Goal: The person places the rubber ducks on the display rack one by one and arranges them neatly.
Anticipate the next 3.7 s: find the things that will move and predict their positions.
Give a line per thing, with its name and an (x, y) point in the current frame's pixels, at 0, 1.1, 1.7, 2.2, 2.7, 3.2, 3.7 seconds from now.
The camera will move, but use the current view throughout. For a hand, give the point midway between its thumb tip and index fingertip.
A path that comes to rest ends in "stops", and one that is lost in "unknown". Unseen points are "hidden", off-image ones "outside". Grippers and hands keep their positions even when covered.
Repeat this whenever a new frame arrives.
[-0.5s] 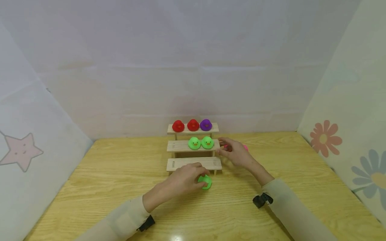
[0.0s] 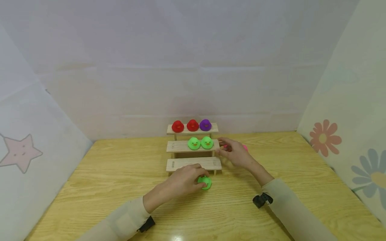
green rubber duck: (205, 183) (204, 176) (189, 151) (177, 141) (179, 144) stops
left hand: (203, 182) (200, 174) (184, 151) (173, 141) (175, 142) (174, 138) (163, 129)

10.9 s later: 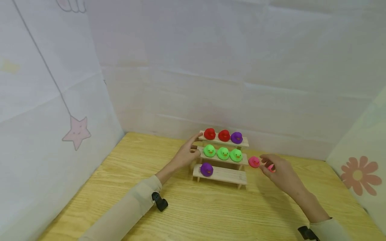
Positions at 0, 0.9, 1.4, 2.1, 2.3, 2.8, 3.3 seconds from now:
pink rubber duck: (270, 169) (268, 170) (267, 170) (267, 171) (266, 170) (251, 171) (230, 174)
right hand: (255, 164) (264, 170) (264, 170) (263, 170) (261, 169) (247, 172) (226, 176)

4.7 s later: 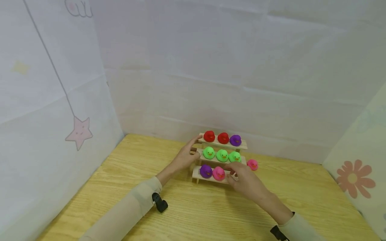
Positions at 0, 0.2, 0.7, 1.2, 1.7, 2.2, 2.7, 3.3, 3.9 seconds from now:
pink rubber duck: (252, 165) (252, 165) (252, 165) (252, 165) (252, 164) (253, 164) (252, 167) (247, 173) (232, 174)

